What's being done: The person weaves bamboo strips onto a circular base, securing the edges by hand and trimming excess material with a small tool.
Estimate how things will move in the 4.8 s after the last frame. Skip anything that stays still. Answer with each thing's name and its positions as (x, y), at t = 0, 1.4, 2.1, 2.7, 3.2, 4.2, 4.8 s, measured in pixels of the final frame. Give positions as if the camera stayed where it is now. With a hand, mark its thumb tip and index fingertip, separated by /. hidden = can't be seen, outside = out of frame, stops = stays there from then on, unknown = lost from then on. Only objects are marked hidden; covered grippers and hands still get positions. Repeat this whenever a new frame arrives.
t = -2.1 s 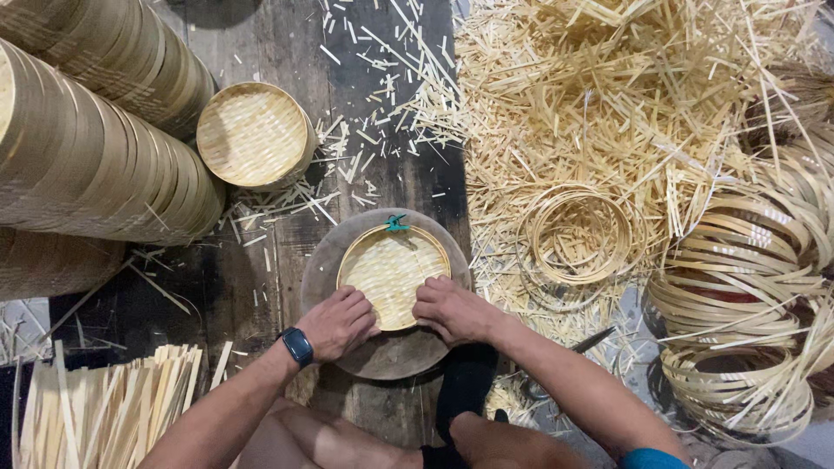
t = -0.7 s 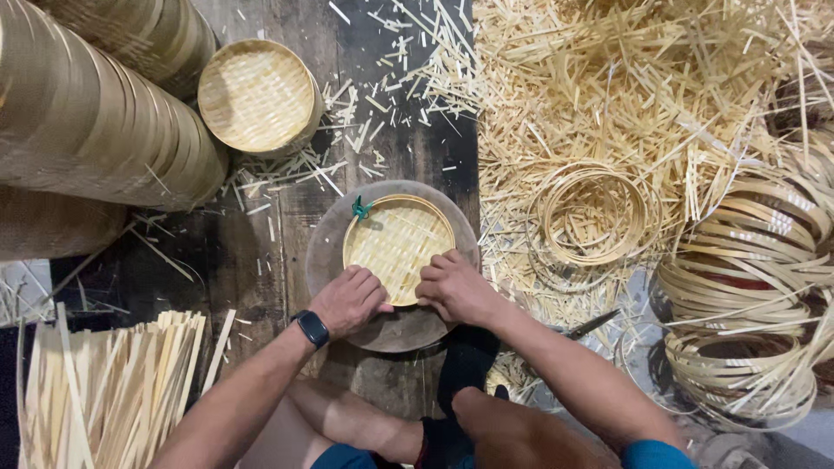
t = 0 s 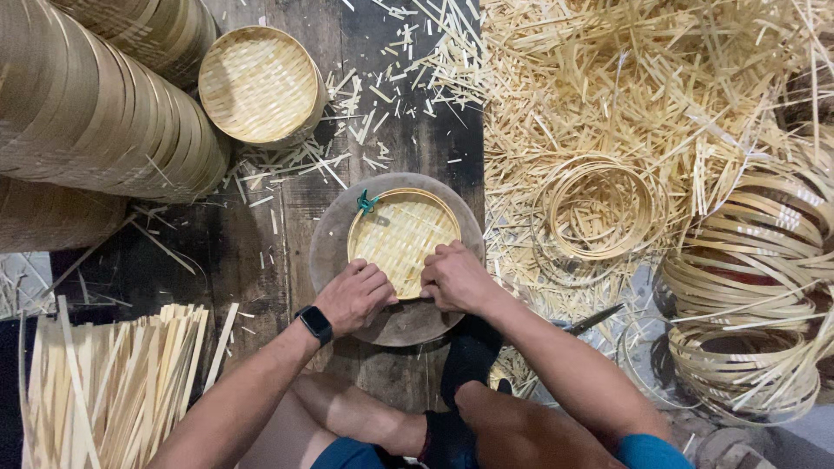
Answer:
small green clip: (366, 202) (345, 223) (346, 221) (359, 212) (344, 207) (346, 207) (351, 208)
left hand: (392, 299)/(386, 294) (401, 310)/(383, 297) (404, 305)/(383, 294) (401, 307)/(383, 293) (396, 299)/(385, 290) (396, 293)/(393, 284) (377, 270)/(360, 262)
right hand: (425, 294)/(429, 288) (375, 215)/(391, 204) (426, 204)/(443, 210) (371, 213)/(363, 202) (398, 308)/(404, 289) (422, 292)/(409, 284) (410, 302)/(416, 282)

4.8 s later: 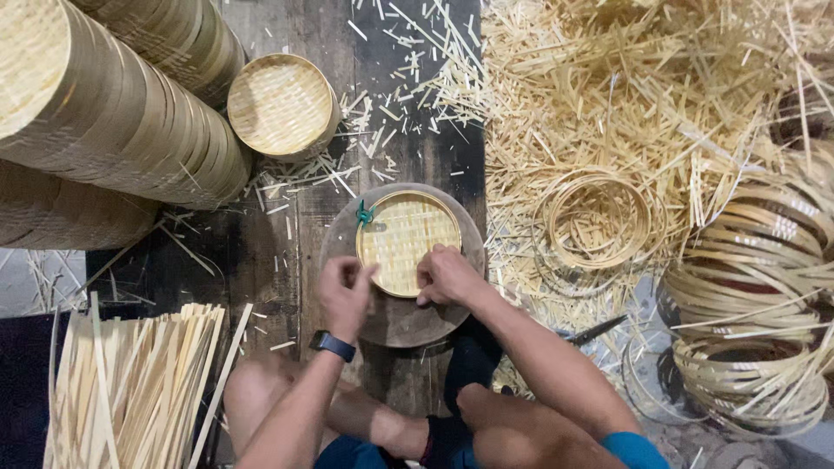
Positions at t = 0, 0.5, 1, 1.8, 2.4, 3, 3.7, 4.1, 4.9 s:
round woven bamboo tray: (409, 242) (411, 241) (410, 239) (409, 241) (412, 239) (416, 257) (414, 250) (414, 248) (431, 297)
small green clip: (364, 214) (367, 212) (365, 209) (368, 207) (373, 204) (383, 235) (378, 210) (396, 208) (491, 226)
left hand: (388, 273)/(373, 265) (388, 275)/(373, 288) (404, 282)/(399, 299) (396, 283)/(376, 296) (412, 294)/(403, 294) (414, 283)/(410, 275) (368, 250)/(358, 250) (371, 252)/(364, 236) (403, 253)/(405, 243)
right hand: (420, 304)/(426, 285) (406, 302)/(425, 282) (429, 297)/(439, 270) (426, 295)/(436, 282) (431, 291)/(439, 283) (442, 284)/(447, 273) (434, 308)/(435, 300) (448, 266)/(463, 231) (491, 223)/(484, 218)

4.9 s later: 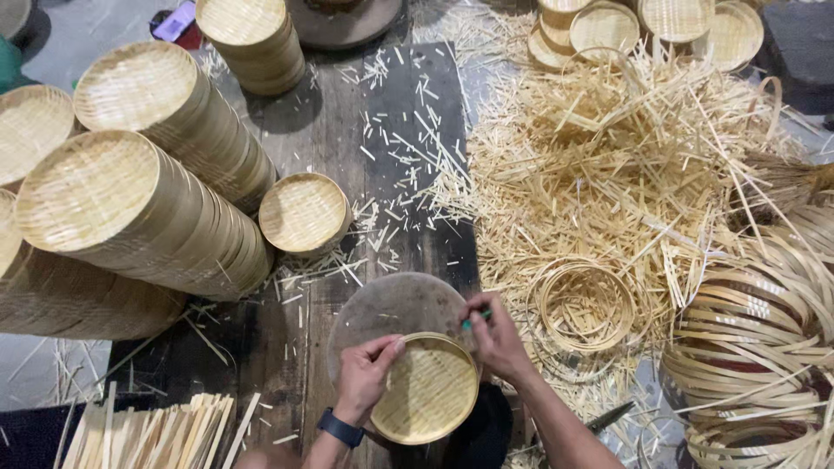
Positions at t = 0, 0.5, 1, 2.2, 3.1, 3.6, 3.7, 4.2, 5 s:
round woven bamboo tray: (424, 388) (428, 404) (487, 264) hidden hidden hidden hidden hidden hidden
round woven bamboo tray: (302, 212) (302, 212) (302, 212) (318, 208) (421, 342) (417, 345) stops
small green clip: (474, 319) hidden hidden hidden hidden hidden hidden hidden (414, 290)
thin bamboo rim hoop: hidden hidden hidden (586, 315) (421, 308) (420, 349) (419, 349) (413, 346) (411, 347)
left hand: (397, 345)/(400, 337) (398, 350)/(399, 359) (363, 341)/(358, 338) (326, 252)/(325, 247) (377, 267)/(376, 248) (384, 321)/(377, 314) (380, 320)/(378, 304) (388, 309)/(389, 296) (394, 303)/(397, 301)
right hand: (473, 316)/(468, 312) (445, 352)/(449, 366) (551, 254)/(525, 263) (579, 350)/(579, 348) (471, 357)/(466, 344) (461, 331)/(462, 324) (460, 330)/(461, 323) (453, 330)/(454, 323) (418, 293)/(413, 281)

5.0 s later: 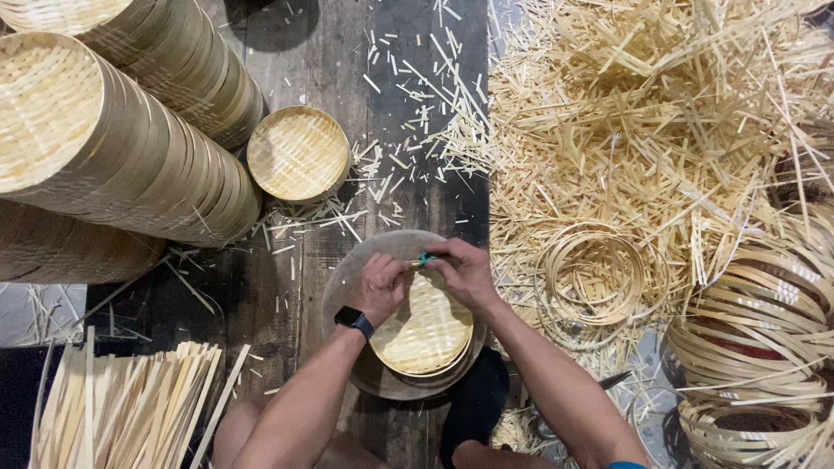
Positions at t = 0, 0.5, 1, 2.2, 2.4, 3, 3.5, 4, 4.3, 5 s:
small green clip: (425, 259) (430, 257) (427, 264) (430, 263) (431, 263) (388, 270) (386, 268) (386, 274) (374, 280) (375, 278)
left hand: (402, 272)/(406, 270) (414, 351)/(400, 337) (405, 388)/(402, 373) (418, 374)/(406, 363) (417, 376)/(405, 366) (405, 378)/(401, 365) (409, 369)/(405, 360) (407, 376)/(402, 367) (410, 377)/(399, 363) (422, 371)/(402, 356)
right hand: (429, 262)/(424, 249) (448, 384)/(442, 366) (442, 381)/(450, 364) (454, 366)/(456, 362) (451, 367)/(451, 353) (466, 363)/(465, 359) (445, 369)/(448, 368) (446, 374)/(443, 372) (450, 366)/(456, 363) (397, 268)/(405, 260)

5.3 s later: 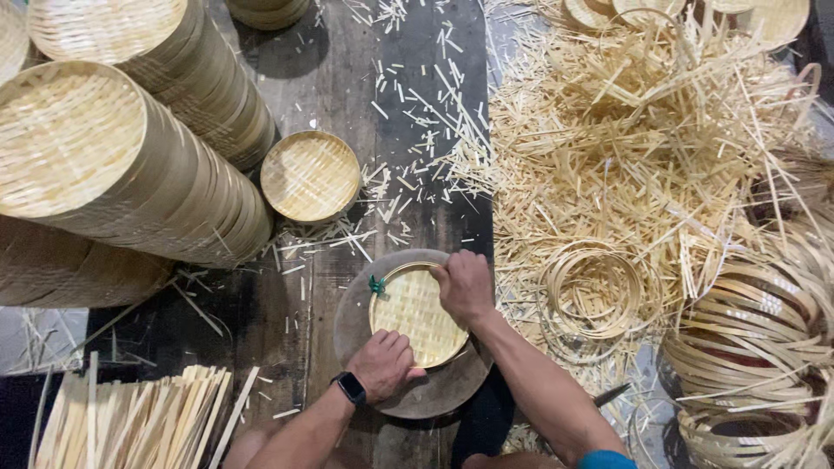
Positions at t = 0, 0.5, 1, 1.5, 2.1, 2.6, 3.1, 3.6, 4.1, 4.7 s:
small green clip: (377, 285) (371, 287) (384, 269) (377, 275) (378, 274) (377, 277) (373, 276) (359, 291) stops
left hand: (421, 373)/(403, 360) (421, 375)/(403, 358) (421, 366)/(411, 353) (403, 370)/(401, 357) (416, 364)/(413, 356) (415, 362)/(415, 354) (409, 363)/(411, 349) (408, 359)/(400, 346) (411, 351)/(407, 343) (395, 348)/(407, 337)
right hand: (434, 271)/(448, 272) (381, 299)/(365, 276) (415, 339)/(419, 324) (436, 378)/(431, 360) (442, 366)/(447, 362) (438, 358)/(436, 353) (433, 360)/(439, 357) (420, 368)/(428, 356) (427, 360)/(427, 352) (431, 359)/(432, 355)

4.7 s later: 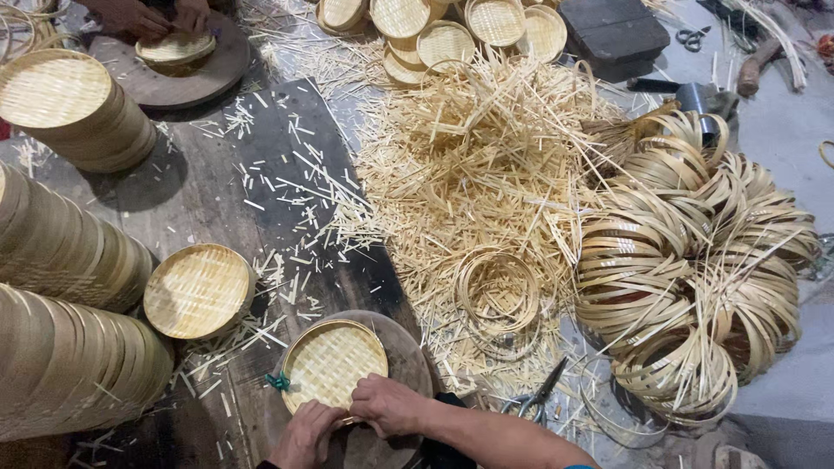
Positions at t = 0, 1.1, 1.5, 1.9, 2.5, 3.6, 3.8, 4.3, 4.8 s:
round woven bamboo tray: (334, 373) (332, 374) (334, 376) (329, 383) (330, 384) (342, 401) (342, 387) (333, 385) (330, 393)
small green clip: (278, 382) (275, 384) (276, 387) (272, 394) (275, 393) (298, 373) (322, 334) (336, 336) (368, 354)
thin bamboo rim hoop: (334, 373) (332, 374) (334, 376) (329, 383) (330, 384) (342, 401) (342, 387) (333, 385) (330, 393)
left hand: (334, 429)/(341, 413) (334, 426)/(338, 416) (336, 428)/(339, 417) (334, 437)/(333, 424) (317, 422)/(296, 439) (332, 439)/(322, 462) (314, 420)/(292, 427) (376, 417)/(295, 381) (377, 451)/(330, 377)
right hand: (366, 422)/(365, 417) (358, 424)/(361, 416) (362, 426)/(356, 414) (360, 440)/(360, 418) (371, 433)/(364, 411) (379, 442)/(382, 419) (381, 377)/(382, 373) (376, 383)/(391, 371) (364, 382)/(368, 341)

